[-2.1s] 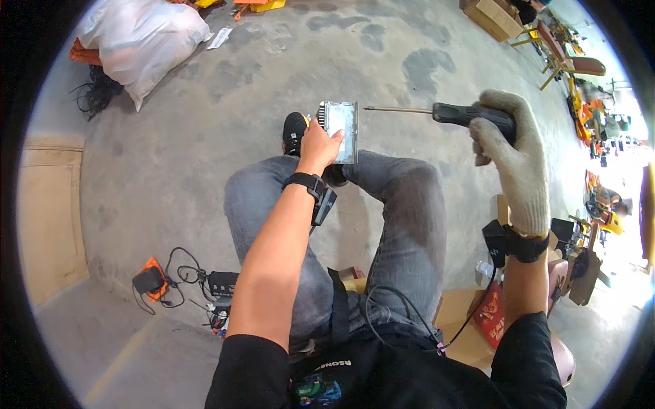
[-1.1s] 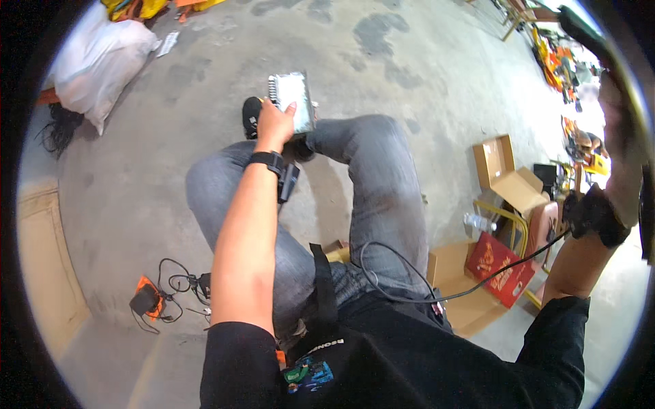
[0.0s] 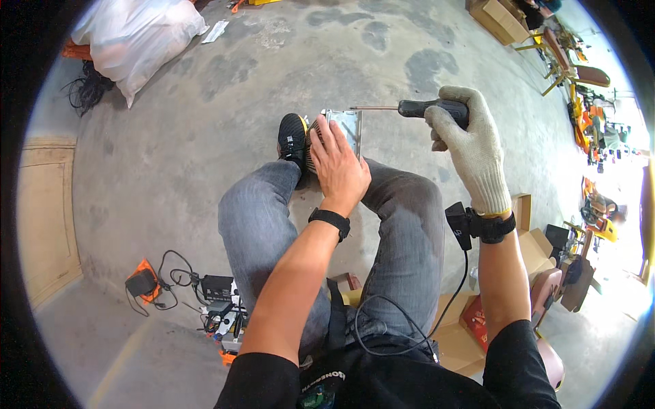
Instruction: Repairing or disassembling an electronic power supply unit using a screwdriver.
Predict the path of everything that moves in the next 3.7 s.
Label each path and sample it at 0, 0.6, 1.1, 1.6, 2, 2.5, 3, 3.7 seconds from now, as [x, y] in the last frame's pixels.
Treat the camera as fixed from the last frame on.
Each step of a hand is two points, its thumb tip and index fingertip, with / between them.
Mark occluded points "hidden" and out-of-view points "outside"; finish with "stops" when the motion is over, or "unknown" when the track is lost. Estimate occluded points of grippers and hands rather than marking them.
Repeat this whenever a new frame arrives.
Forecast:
black and red screwdriver: [419, 102] [395, 102] [390, 102] [392, 104] [397, 105] [407, 105] [406, 107] [401, 102]

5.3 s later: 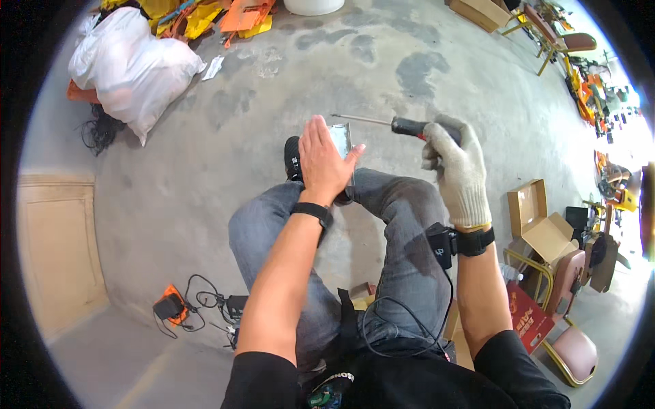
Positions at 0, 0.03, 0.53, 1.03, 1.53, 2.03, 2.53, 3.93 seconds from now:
black and red screwdriver: [403, 126] [402, 130] [401, 143] stops
left hand: [363, 150]/[321, 120] [361, 150]/[320, 118] [352, 146]/[335, 127] [349, 143]/[338, 122] [348, 142]/[338, 123] [348, 142]/[335, 127] stops
right hand: [434, 128]/[438, 121] [434, 132]/[436, 125] [436, 149]/[429, 142] stops

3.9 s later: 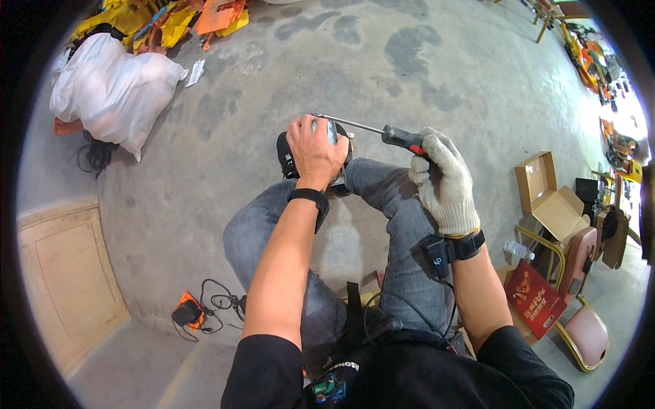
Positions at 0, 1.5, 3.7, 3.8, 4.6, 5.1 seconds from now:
black and red screwdriver: [392, 135] [444, 212] [353, 103] [352, 102] [346, 103] [345, 104]
finned metal power supply unit: [319, 145] [320, 178] [321, 152] stops
left hand: [339, 135]/[326, 123] [352, 204]/[358, 191] [350, 157]/[323, 131] stops
right hand: [434, 139]/[424, 131] [484, 218]/[477, 202] [371, 97]/[372, 68] [370, 99]/[369, 69] [358, 102]/[357, 75] [358, 102]/[355, 74]

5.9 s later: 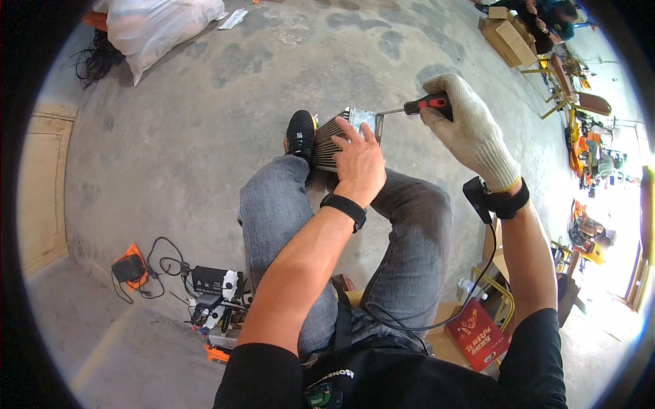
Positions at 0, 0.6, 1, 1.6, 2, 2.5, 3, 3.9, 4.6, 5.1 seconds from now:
right hand: [428, 110]/[434, 90] [427, 110]/[434, 89] [425, 107]/[431, 85] [425, 107]/[434, 76] [433, 107]/[438, 80] [433, 101]/[441, 81] [432, 103]/[442, 86] [434, 105]/[436, 90] [425, 95]/[434, 86] [420, 98]/[425, 82]

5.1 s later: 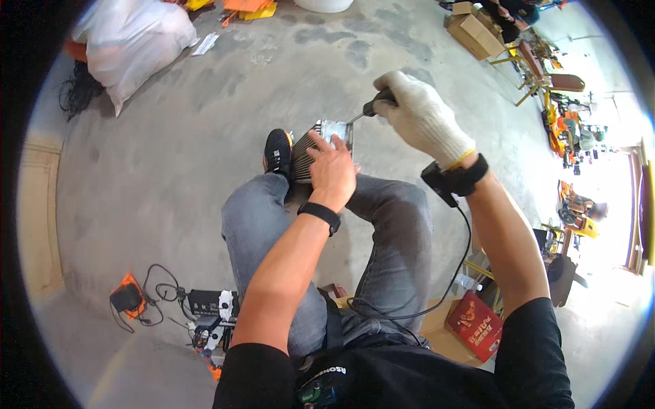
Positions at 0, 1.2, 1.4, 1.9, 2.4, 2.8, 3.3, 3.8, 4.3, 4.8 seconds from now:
black and red screwdriver: [372, 107] [311, 220] [316, 212] [316, 211] [333, 213] [403, 226] [400, 230] [402, 229] [405, 232] [408, 232]
left hand: [355, 167]/[331, 136] [266, 126]/[273, 126] [274, 124]/[281, 122] [277, 121]/[283, 119] [293, 141]/[293, 138] [340, 203]/[335, 185] [338, 197]/[336, 188] [331, 193]/[336, 191] [335, 196]/[341, 193] [340, 198]/[342, 196]
right hand: [380, 103]/[384, 87] [314, 221]/[315, 230] [319, 211]/[318, 218] [320, 213]/[319, 217] [348, 218]/[349, 206] [428, 241]/[426, 221] [425, 250]/[422, 229] [430, 246]/[425, 226] [433, 247]/[427, 228] [438, 244]/[434, 228]

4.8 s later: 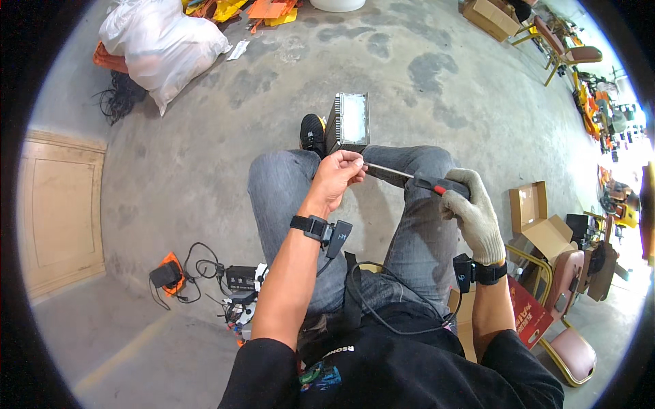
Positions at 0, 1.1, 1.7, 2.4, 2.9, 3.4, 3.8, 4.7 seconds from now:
black and red screwdriver: [422, 181] [424, 164] [428, 139] [404, 103] [384, 77] [376, 76] [374, 75] [366, 72]
left hand: [360, 159]/[363, 158] [354, 149]/[359, 154] [348, 130]/[332, 131] [356, 135]/[338, 139] [354, 133]/[336, 126] stops
right hand: [451, 189]/[449, 178] [450, 173]/[452, 158] [454, 145]/[458, 130] [427, 106]/[430, 89] [402, 77]/[405, 61] [391, 76]/[395, 60] [388, 75]/[392, 59] [379, 70]/[378, 53]

